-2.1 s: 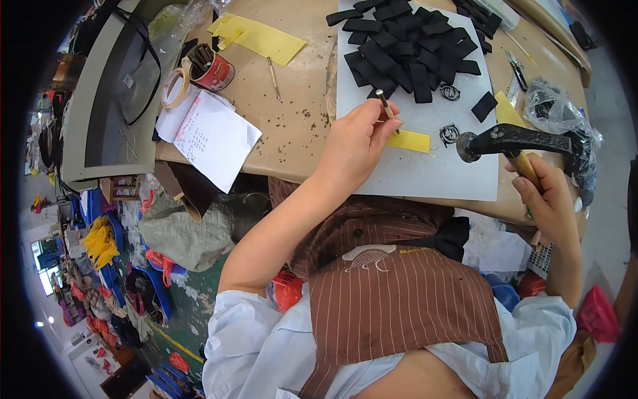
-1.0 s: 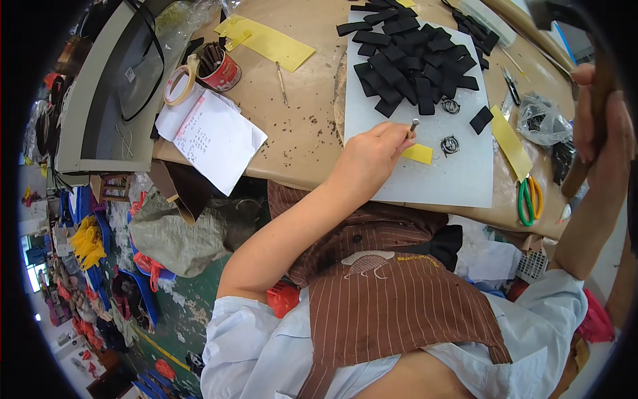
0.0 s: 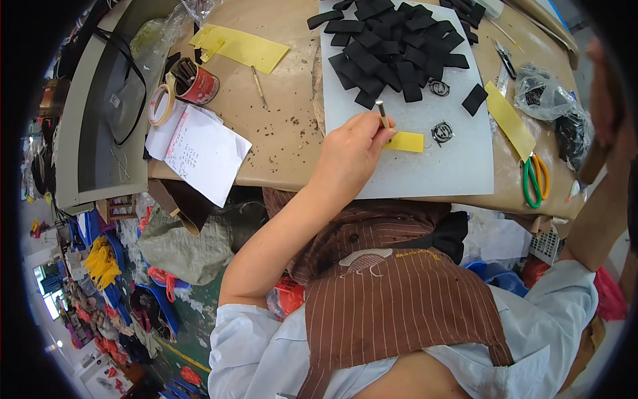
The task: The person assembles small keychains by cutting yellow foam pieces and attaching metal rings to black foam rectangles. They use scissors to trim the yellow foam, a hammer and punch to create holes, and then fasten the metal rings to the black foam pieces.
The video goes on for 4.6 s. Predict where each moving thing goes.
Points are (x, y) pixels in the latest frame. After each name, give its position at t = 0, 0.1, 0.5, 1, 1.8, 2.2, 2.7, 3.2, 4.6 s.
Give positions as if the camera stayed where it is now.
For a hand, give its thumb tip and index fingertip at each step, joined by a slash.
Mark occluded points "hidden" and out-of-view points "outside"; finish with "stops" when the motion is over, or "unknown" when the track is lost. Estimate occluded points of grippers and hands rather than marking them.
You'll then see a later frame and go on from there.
claw hammer with wooden handle: (613, 145) (612, 154) (553, 78) (546, 112) (598, 172) (537, 97) (622, 173) (553, 139) (534, 159)
metal hole punch with taped grip: (384, 117) (395, 121) (374, 102) (405, 116) (423, 125) (407, 120) (414, 125) (405, 133) (372, 118)
dark metal ring buckle: (442, 133) (442, 133) (442, 133) (442, 133) (442, 133) (442, 133) (442, 133) (442, 133) (471, 93)
left hand: (390, 131)/(377, 132) (399, 133)/(387, 132) (387, 121)/(376, 123) (409, 129)/(401, 129) (422, 136)/(415, 131) (417, 136)/(404, 132) (417, 138)/(404, 137) (417, 139)/(409, 135) (378, 112)/(386, 114)

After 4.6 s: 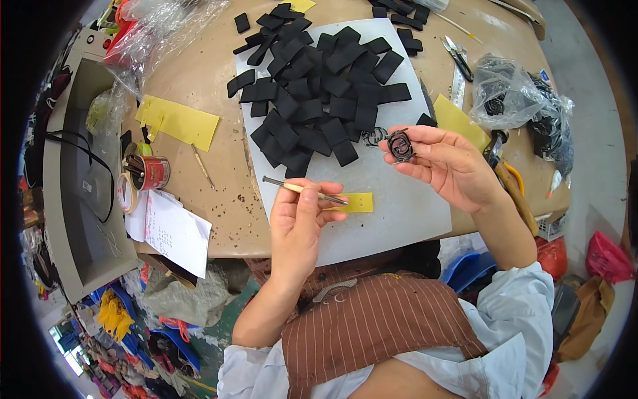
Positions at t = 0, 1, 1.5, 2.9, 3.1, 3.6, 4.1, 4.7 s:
metal hole punch with taped grip: (304, 191) (227, 191) stops
dark metal ring buckle: (401, 147) (356, 267) (359, 291) hidden hidden hidden hidden (396, 150)
left hand: (306, 188)/(317, 184) (359, 266)/(363, 250) (360, 288)/(361, 282) (357, 302)/(342, 249) (358, 298)/(345, 245) (373, 299)/(374, 252) (366, 280)/(366, 245) (274, 161)/(276, 146)
right hand: (422, 144)/(392, 134) (388, 270)/(376, 247) (374, 297)/(363, 279) (379, 322)/(363, 312) (377, 315)/(361, 304) (390, 318)/(381, 305) (380, 291)/(375, 282) (410, 176)/(407, 157)

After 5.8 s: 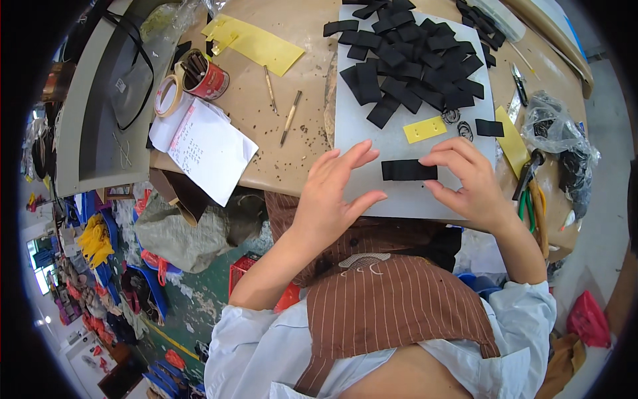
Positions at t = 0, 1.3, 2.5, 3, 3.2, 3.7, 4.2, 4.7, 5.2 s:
small yellow rectangular template: (425, 129) (425, 129) (425, 129) (422, 129) (415, 136) (402, 167) (401, 166) (407, 163) (402, 166)
black rectangular strip: (409, 170) (399, 169) (399, 170) (401, 169) (402, 168) (382, 171) hidden hidden hidden
left hand: (381, 200)/(368, 141) (373, 193)/(385, 174) (376, 186)/(384, 173) (378, 185)/(383, 172) (380, 189)/(384, 174) (378, 187)/(375, 155) (388, 184)/(379, 134) (377, 186)/(372, 138) (379, 185)/(383, 150)
right hand: (432, 185)/(429, 163) (430, 183)/(424, 171) (436, 185)/(424, 171) (432, 137)/(428, 125) (428, 134)/(422, 124) (406, 168)/(405, 161) (421, 159)/(416, 148) (426, 187)/(427, 175) (428, 185)/(418, 176)

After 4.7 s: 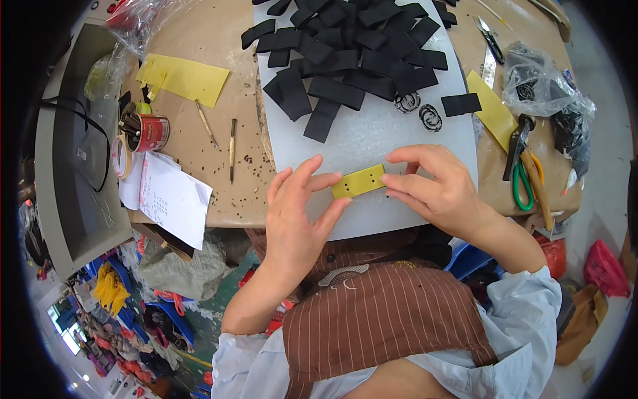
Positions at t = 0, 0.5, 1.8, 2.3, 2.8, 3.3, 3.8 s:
claw hammer with wooden handle: (527, 162) (527, 162) (527, 162) (532, 150) (492, 196) hidden (438, 197)
metal hole punch with taped grip: (232, 150) (232, 150) (367, 144) (377, 150) (379, 156) (394, 160) (371, 148)
small yellow rectangular template: (359, 182) (364, 178) (380, 155) (393, 151) stops
left hand: (341, 201)/(317, 156) (343, 201)/(334, 166) (372, 160)/(370, 158) (380, 165)/(374, 160) (383, 168)/(370, 158) (384, 174)/(370, 169) (378, 162)/(358, 159)
right hand: (396, 192)/(393, 180) (398, 188)/(382, 184) (404, 182)/(387, 176) (537, 156)/(539, 148) (545, 194)/(539, 177) unknown

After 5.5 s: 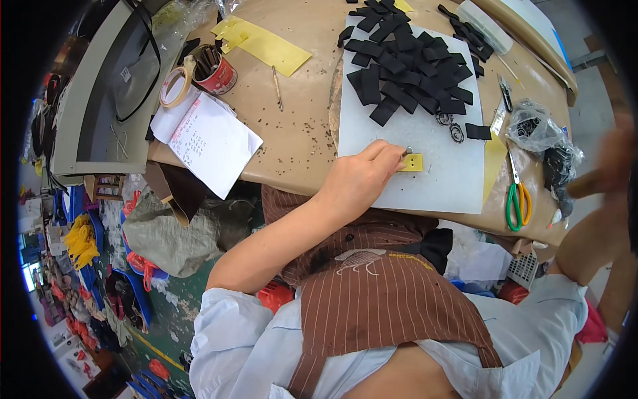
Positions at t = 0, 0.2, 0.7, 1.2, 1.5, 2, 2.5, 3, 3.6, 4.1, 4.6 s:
claw hammer with wooden handle: (598, 182) (555, 123) (524, 179) stops
metal hole punch with taped grip: (405, 155) (391, 146) (370, 95) (373, 143) stops
dark metal ring buckle: (457, 133) (457, 133) (457, 133) (460, 132) (472, 142) (464, 160) (458, 180) (458, 169) (440, 176) (439, 160) (432, 154)
black rectangular strip: hidden hidden (400, 163) (405, 160) (390, 121) (401, 123) (438, 143) (447, 155) (434, 170) (439, 162) (429, 158)
left hand: (400, 165)/(388, 163) (392, 154)/(378, 152) (372, 110)/(368, 94) (394, 176)/(400, 152) (390, 131)/(391, 119) (414, 126)/(417, 123) (436, 155)/(428, 119) (432, 168)/(434, 133) (422, 177)/(428, 164) (427, 183)/(421, 128) (419, 170)/(416, 150)
right hand: (590, 156)/(563, 123) (543, 145)/(534, 136) (535, 182)/(543, 171) (457, 145)/(457, 126) (472, 151)/(467, 141) (468, 174)/(469, 155) (458, 191)/(466, 174) (456, 184)/(461, 168) (438, 191)/(446, 175) (441, 171)/(437, 150) (438, 168)/(439, 149)

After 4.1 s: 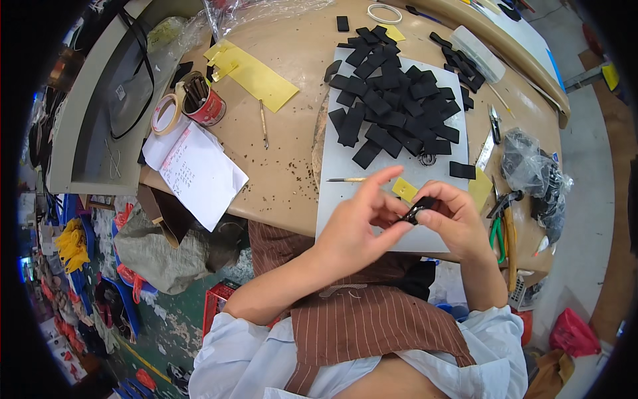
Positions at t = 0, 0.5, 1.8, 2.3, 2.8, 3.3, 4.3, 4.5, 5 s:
dark metal ring buckle: (416, 211) (409, 206) (409, 259) (402, 216) (403, 219) (405, 210) (406, 238) (411, 239) (378, 201)
black rectangular strip: (419, 208) (409, 205) (412, 258) (398, 213) (398, 218) (403, 207) (403, 234) (407, 237) (377, 202)
left hand: (405, 228)/(403, 173) (397, 217)/(396, 197) (401, 279)/(409, 249) (388, 209)/(393, 202) (382, 213)/(392, 192) (382, 215)/(389, 195) (380, 225)/(391, 241) (385, 233)/(389, 248) (353, 195)/(363, 215)
right hand: (421, 217)/(418, 195) (417, 214)/(420, 195) (419, 261)/(431, 258) (421, 216)/(414, 194) (404, 229)/(399, 205) (417, 206)/(405, 181) (396, 253)/(399, 215) (399, 255)/(402, 222) (409, 232)/(409, 181)

